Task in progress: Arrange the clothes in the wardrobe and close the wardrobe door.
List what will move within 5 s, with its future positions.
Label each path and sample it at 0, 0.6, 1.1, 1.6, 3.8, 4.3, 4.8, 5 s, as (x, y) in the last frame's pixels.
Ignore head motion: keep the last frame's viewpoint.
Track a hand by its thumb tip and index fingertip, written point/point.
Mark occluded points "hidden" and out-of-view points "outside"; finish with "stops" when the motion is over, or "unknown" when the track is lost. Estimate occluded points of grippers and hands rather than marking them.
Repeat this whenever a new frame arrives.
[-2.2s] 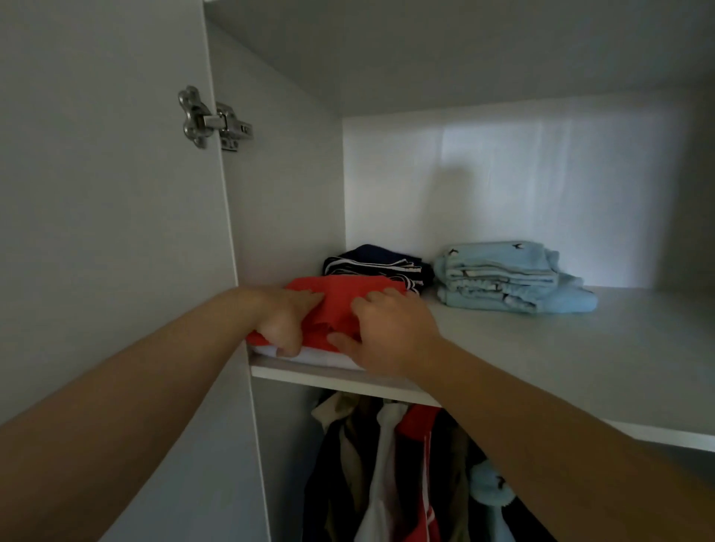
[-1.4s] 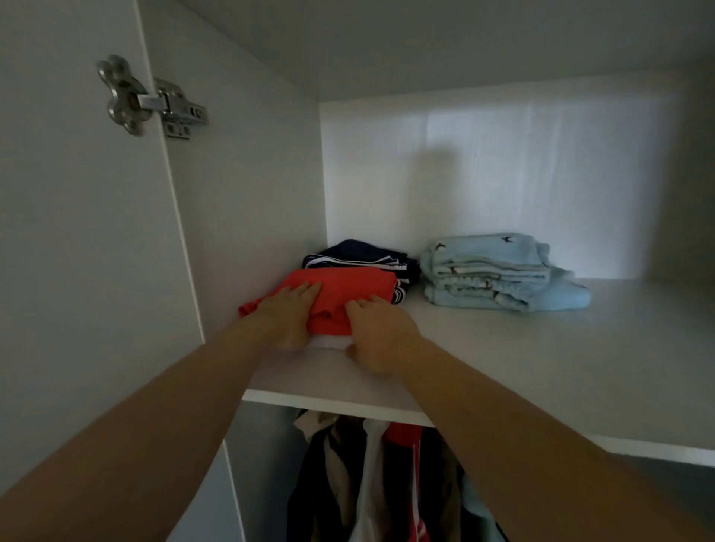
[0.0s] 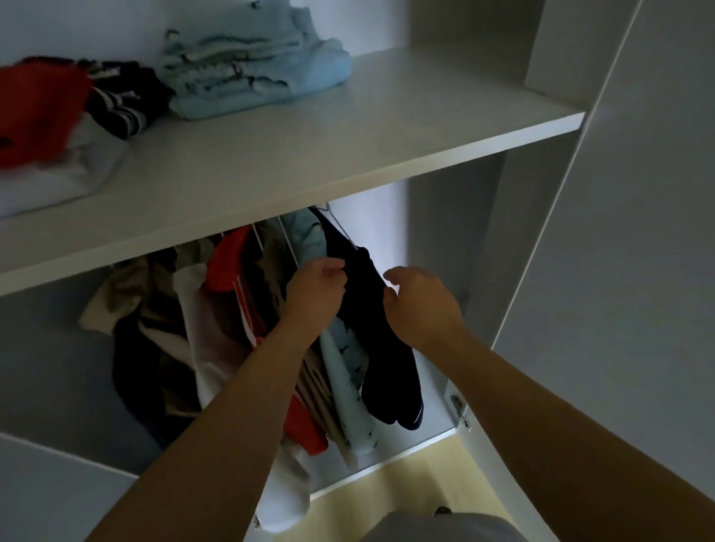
navy garment on hanger: (378, 335) (369, 298) (412, 292) (450, 280) (447, 266) stops
light blue fleece top on hanger: (341, 358) (341, 358) (341, 358) (341, 358) (411, 286) (412, 287) (400, 282) (396, 258)
khaki garment on hanger: (313, 386) (313, 386) (313, 386) (313, 386) (313, 386) (313, 386) (313, 386) (308, 336)
left hand: (341, 272)/(345, 264) (356, 247)/(359, 247) (417, 233)/(420, 231) (448, 219)/(455, 214) unknown
right hand: (393, 285)/(387, 277) (388, 290)/(395, 296) (448, 273)/(442, 277) (475, 259)/(468, 260) (422, 268)/(427, 256) (420, 281)/(426, 262) (384, 274)/(395, 250) (349, 279)/(359, 287)

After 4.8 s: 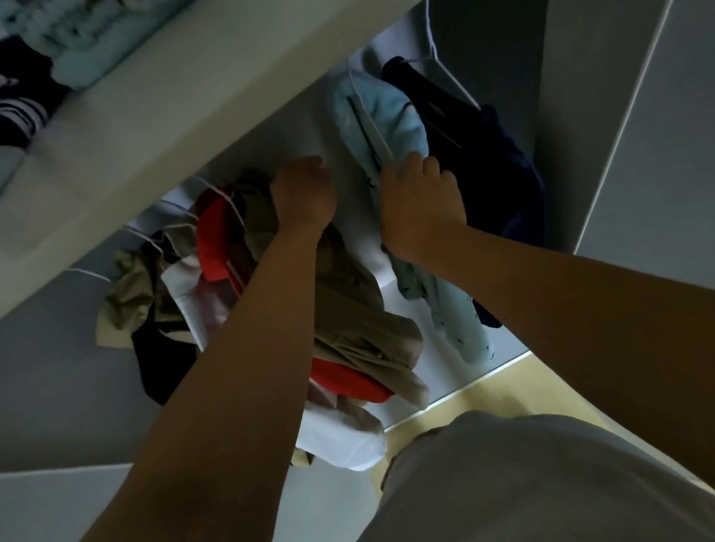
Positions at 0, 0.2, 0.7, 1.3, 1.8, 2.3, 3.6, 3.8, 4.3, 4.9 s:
light blue fleece top on hanger: (408, 229) (409, 197) stops
khaki garment on hanger: (352, 313) (318, 308) (280, 302) (355, 258) (384, 260) (352, 237) stops
red and white jacket on hanger: (330, 374) (330, 374) (330, 374) (330, 374) (330, 374) (266, 307) (318, 264) (327, 259) (309, 265) (317, 253)
white shirt on hanger: (330, 425) (330, 425) (330, 425) (330, 425) (330, 425) (330, 425) (330, 425) (330, 425) (229, 351) (227, 368)
left hand: (314, 168)/(314, 161) (250, 194)/(258, 188) (250, 218)/(250, 243) (332, 168)/(329, 178) (335, 154)/(333, 178) (228, 211)/(236, 217) (292, 204)/(285, 210) (306, 198)/(291, 204) (182, 231)/(188, 252) (194, 290)/(189, 308)
right hand: (389, 220)/(398, 181) (344, 239)/(357, 248) (286, 276)/(291, 282) (362, 231)/(364, 233) (380, 222)/(377, 230) (293, 277)/(302, 277) (322, 272)/(317, 279) (334, 266)/(330, 274) (282, 277)/(282, 257) (201, 351)/(215, 343)

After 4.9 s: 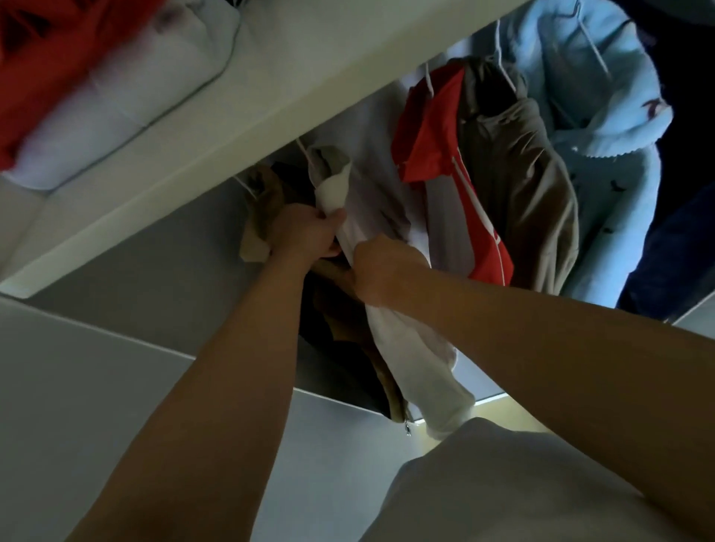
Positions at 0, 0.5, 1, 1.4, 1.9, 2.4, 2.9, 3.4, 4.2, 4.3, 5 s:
white shirt on hanger: (385, 291) (412, 285) (442, 283) (439, 286) (420, 296) (412, 284) (442, 311) stops
white wardrobe door: (134, 430) (134, 430) (134, 430) (134, 430) (134, 430) (134, 430) (134, 430) (134, 430) (134, 430) (134, 430) outside
left hand: (345, 209)/(336, 228) (383, 195)/(376, 202) (407, 176)/(393, 192) (413, 192)/(401, 208) (384, 210)/(382, 212) (391, 199)/(371, 216) (489, 183)/(480, 198) (467, 281)/(462, 287) unknown
right hand: (353, 271)/(362, 267) (404, 254)/(406, 257) (436, 239)/(438, 244) (437, 249)/(448, 256) (414, 249)/(409, 249) (425, 238)/(431, 248) (588, 136)/(572, 149) (549, 172)/(533, 206) unknown

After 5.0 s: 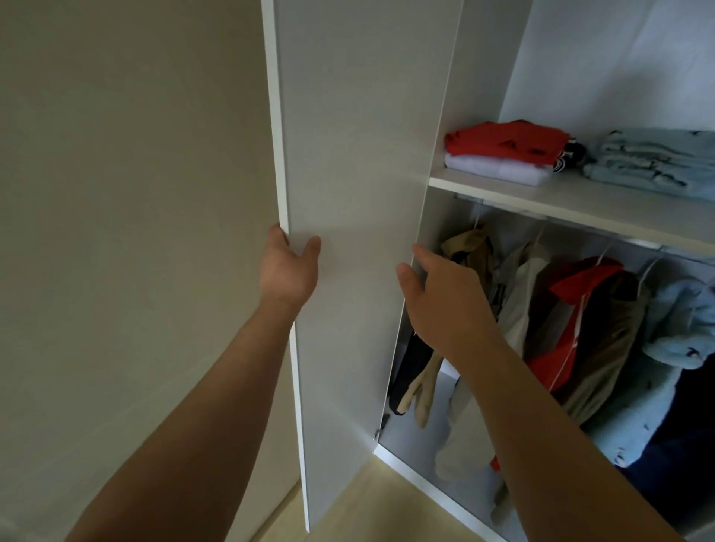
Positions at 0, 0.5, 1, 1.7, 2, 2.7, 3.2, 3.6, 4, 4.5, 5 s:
white wardrobe door: (352, 246) (391, 256) (448, 261) (497, 235) (507, 216) (512, 201) (518, 195) (519, 177) (531, 208) stops
left hand: (313, 238)/(298, 242) (406, 286)/(393, 271) (445, 317)/(456, 310) (550, 233)/(580, 184) (577, 238)/(602, 181) (584, 226)/(608, 173) (583, 224)/(612, 171) (594, 239)/(639, 186) outside outside outside
right hand: (402, 262)/(416, 241) (441, 259)/(428, 269) (509, 273)/(492, 282) (603, 264)/(596, 281) (624, 249)/(618, 257) (631, 234)/(662, 203) (630, 230)/(661, 200) (646, 253)/(644, 235) outside unknown

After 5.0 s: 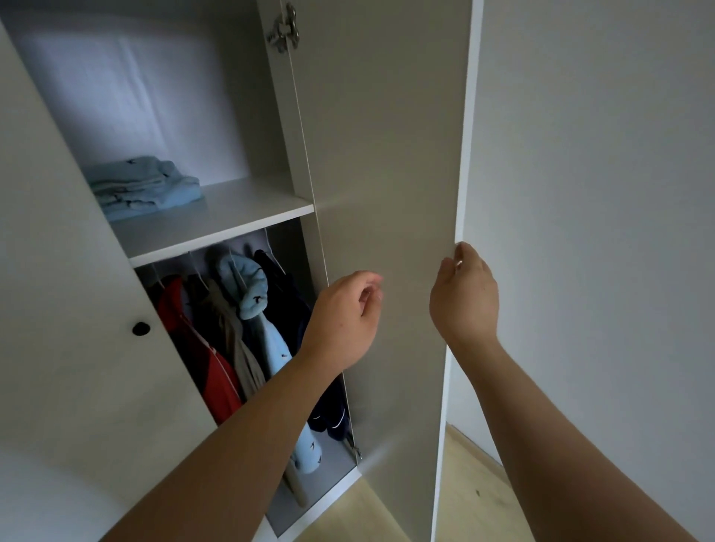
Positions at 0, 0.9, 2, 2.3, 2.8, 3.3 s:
white wardrobe door: (385, 246) (296, 267) (266, 256) stops
left hand: (376, 289)/(381, 280) (280, 293)/(257, 267) (160, 283)/(137, 215) (147, 275)/(122, 210) (139, 263)/(117, 206) (136, 264)/(119, 207)
right hand: (455, 260)/(454, 252) (291, 259)/(278, 260) (210, 331)/(203, 342) (195, 323)/(187, 332) (191, 312)/(180, 317) (189, 312)/(178, 316)

